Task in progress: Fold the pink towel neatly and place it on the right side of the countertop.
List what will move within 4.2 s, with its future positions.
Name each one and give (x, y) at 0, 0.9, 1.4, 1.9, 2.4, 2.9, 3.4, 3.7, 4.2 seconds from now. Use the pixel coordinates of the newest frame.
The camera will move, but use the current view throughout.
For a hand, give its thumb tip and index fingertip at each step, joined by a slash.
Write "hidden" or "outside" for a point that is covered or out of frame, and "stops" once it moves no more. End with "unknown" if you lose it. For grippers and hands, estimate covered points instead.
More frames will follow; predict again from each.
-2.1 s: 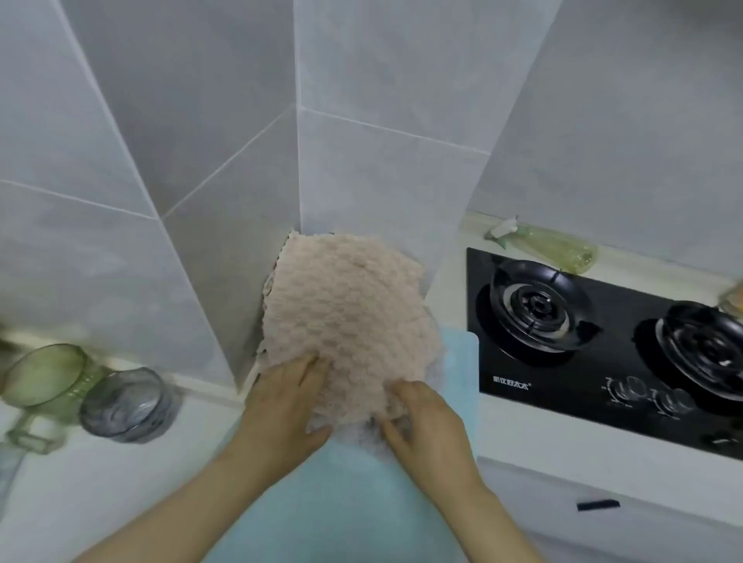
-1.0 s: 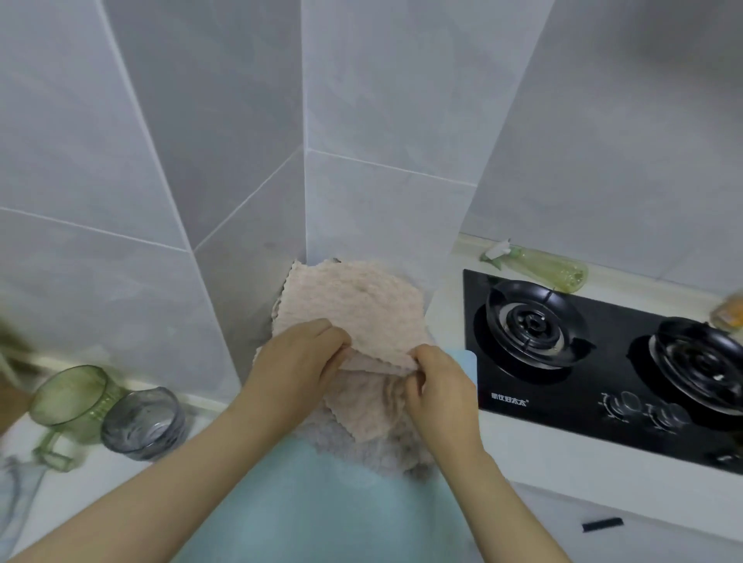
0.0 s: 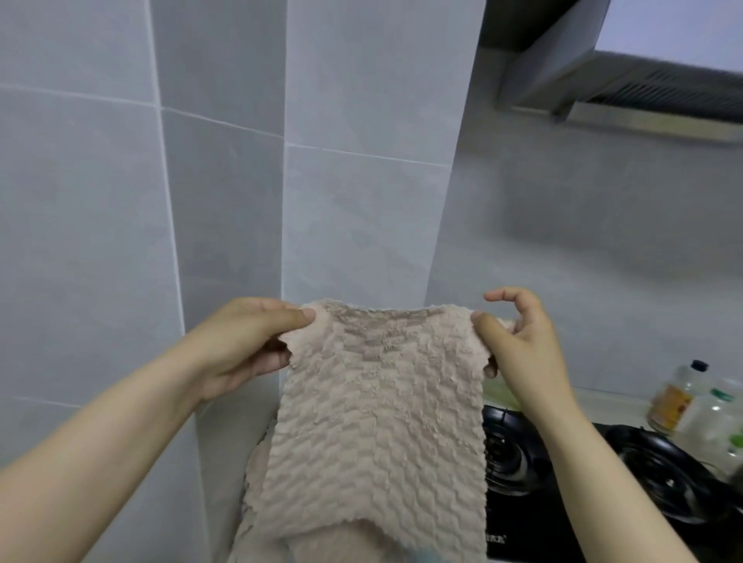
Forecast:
pink textured towel: (381, 418) (370, 392) (384, 410) (379, 402) (353, 365) (354, 378) (362, 392) (395, 389) (411, 375)
left hand: (316, 318)/(323, 328) (356, 289)/(365, 284) (374, 284)/(375, 287) (379, 282)/(375, 280) (333, 248)/(330, 252) (359, 251)/(360, 251) (385, 262)/(387, 254) (388, 318)/(373, 299) (365, 380)/(351, 391)
right hand: (478, 314)/(482, 299) (402, 300)/(410, 317) (398, 293)/(411, 313) (404, 287)/(414, 306) (436, 299)/(439, 299) (436, 290)/(436, 278) (394, 266)/(397, 275) (414, 248)/(418, 260) (472, 222)/(471, 236)

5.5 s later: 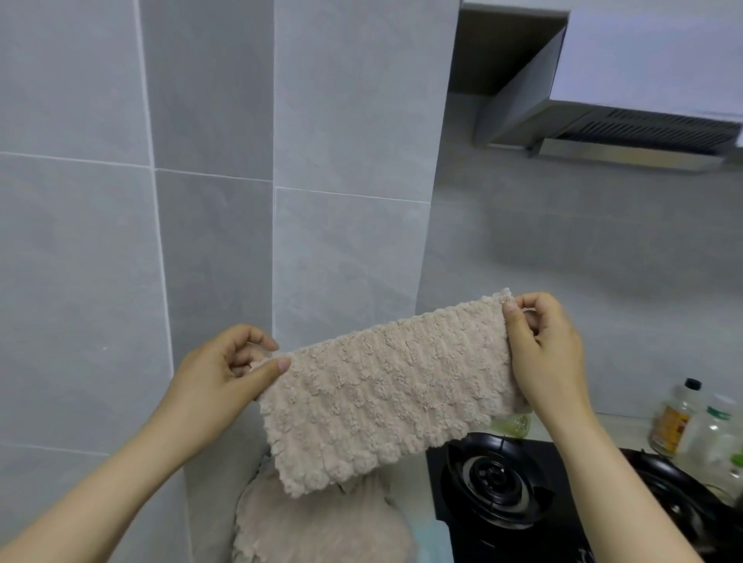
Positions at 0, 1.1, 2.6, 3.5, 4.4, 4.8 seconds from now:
pink textured towel: (389, 389) (350, 433) (358, 446) (450, 494) outside outside
left hand: (290, 360)/(283, 358) (342, 371)/(346, 374) (350, 377)/(349, 371) (417, 447)/(421, 414) outside outside
right hand: (510, 303)/(506, 312) (369, 372)/(373, 384) (391, 387)/(389, 375) (489, 444)/(471, 449) outside outside

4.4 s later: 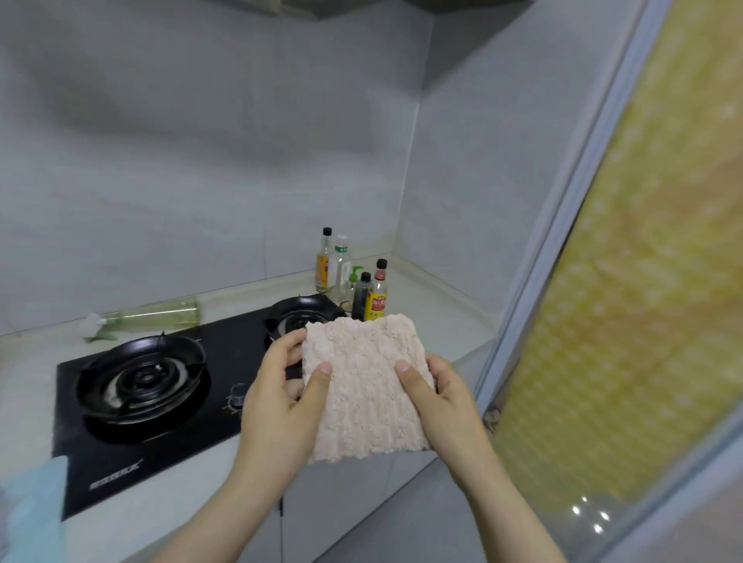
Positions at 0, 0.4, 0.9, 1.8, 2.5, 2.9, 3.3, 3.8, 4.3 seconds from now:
pink textured towel: (365, 389) (413, 350) (446, 315) (420, 299) (409, 293) (410, 288) (410, 288) hidden hidden
left hand: (325, 364)/(312, 329) (403, 313)/(390, 295) (447, 277)/(436, 268) (423, 264)/(415, 260) (419, 264)/(408, 261) (428, 261)/(422, 253) (411, 271)/(400, 260) (350, 431)/(333, 413) outside
right hand: (400, 363)/(395, 367) (453, 312)/(449, 312) (482, 267)/(476, 274) (443, 263)/(442, 264) (433, 265)/(431, 262) (433, 255)/(428, 251) (405, 258)/(398, 249) (336, 386)/(315, 370) (58, 538)/(22, 530)

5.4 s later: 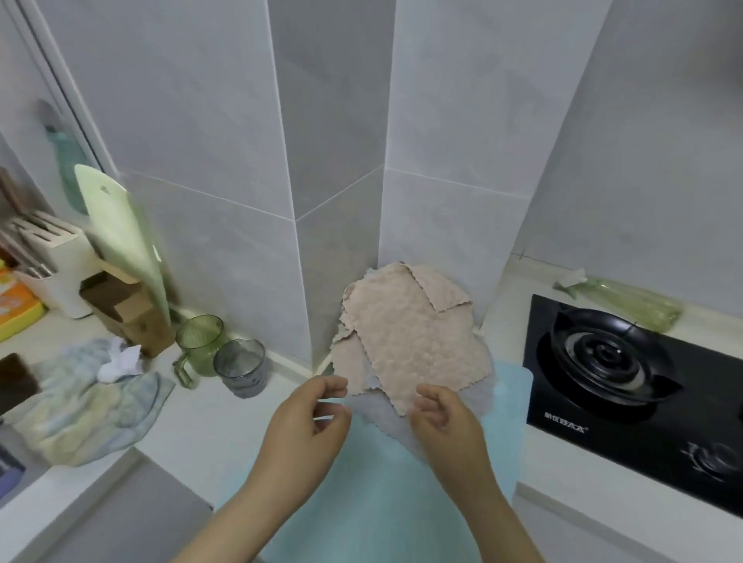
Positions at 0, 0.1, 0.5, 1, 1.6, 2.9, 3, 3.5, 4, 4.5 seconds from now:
pink textured towel: (416, 331) (416, 331) (416, 331) (401, 311) (435, 307) (420, 339) (415, 338) (418, 366) (406, 378) (405, 381)
left hand: (341, 405)/(350, 384) (341, 398)/(351, 378) (358, 375)/(368, 360) (371, 372)/(378, 347) (371, 314)/(370, 317) (326, 310)/(334, 303) (314, 307)/(325, 300) (346, 302)/(343, 300) (353, 329)/(354, 324) (355, 332)/(358, 329)
right hand: (411, 409)/(414, 388) (405, 407)/(409, 387) (377, 387)/(397, 365) (397, 374)/(398, 375) (427, 331)/(422, 338) (392, 336)/(391, 341) (381, 346)/(391, 345) (377, 351)/(383, 366) (361, 345)/(365, 344) (361, 344)/(366, 347)

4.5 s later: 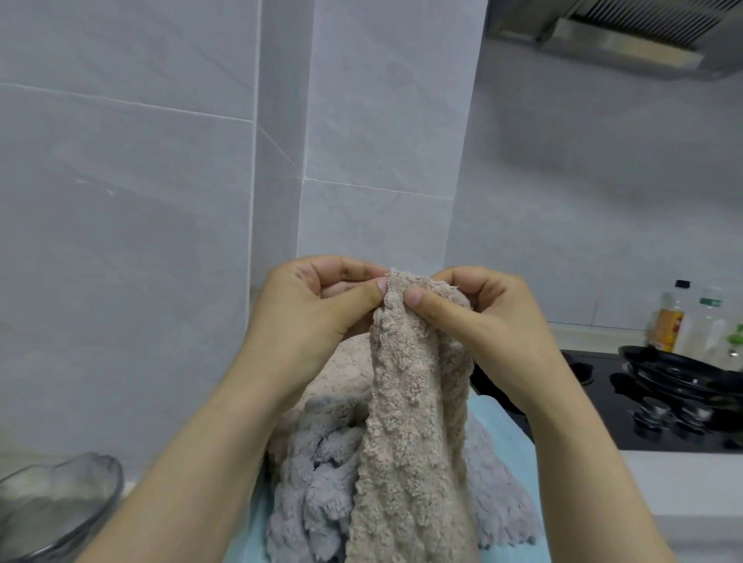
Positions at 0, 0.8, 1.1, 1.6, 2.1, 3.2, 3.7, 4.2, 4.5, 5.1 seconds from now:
pink textured towel: (416, 418) (407, 407) (421, 412) (406, 428) (447, 417) (423, 394) (432, 373) (432, 370) (431, 371) (384, 385)
left hand: (389, 282)/(393, 276) (349, 270)/(334, 264) (363, 275)/(343, 277) (404, 292)/(379, 282) (457, 336)/(431, 331) (398, 362)/(348, 363) (364, 320)/(333, 338) (345, 301)/(335, 324) (351, 288)/(348, 318) (370, 313)/(371, 305)
right hand: (405, 298)/(409, 307) (437, 294)/(452, 307) (432, 286)/(455, 264) (418, 291)/(414, 291) (464, 257)/(471, 274) (552, 254)/(548, 269) (574, 266)/(572, 279) (542, 279)/(550, 295) (540, 286)/(549, 302) (408, 319)/(417, 325)

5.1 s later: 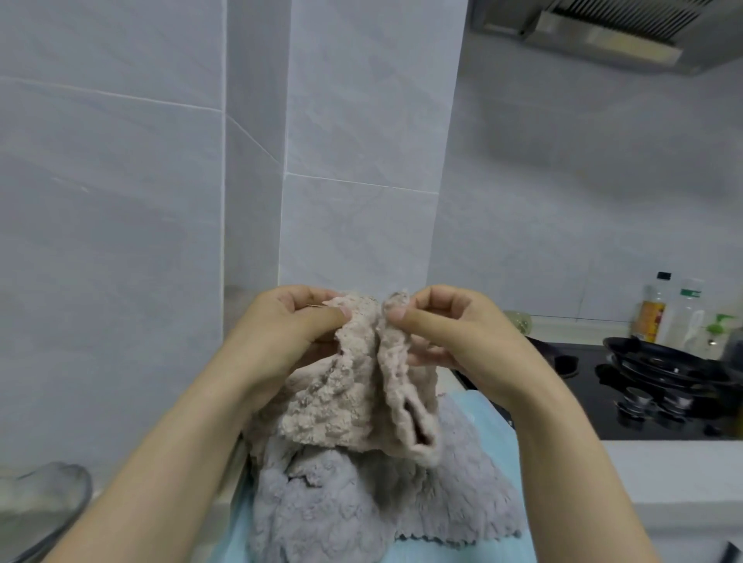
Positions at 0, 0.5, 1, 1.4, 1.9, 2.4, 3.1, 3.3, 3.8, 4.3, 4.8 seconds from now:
pink textured towel: (366, 383) (368, 389) (373, 399) (376, 398) (363, 379) (378, 343) (380, 322) (401, 321) (705, 99) outside outside
left hand: (351, 310)/(353, 302) (359, 312)/(359, 307) (353, 310)/(358, 310) (367, 323)/(365, 306) (326, 302)/(347, 301) (365, 297)/(372, 258) (352, 304)/(344, 256) (374, 295)/(365, 254) (655, 61)/(640, 30) outside outside
right hand: (389, 316)/(399, 322) (371, 323)/(378, 308) (368, 318)/(397, 322) (370, 315)/(396, 318) (393, 308)/(415, 332) (421, 279)/(433, 276) (412, 280)/(429, 325) (435, 276)/(447, 324) outside/(733, 109) outside outside

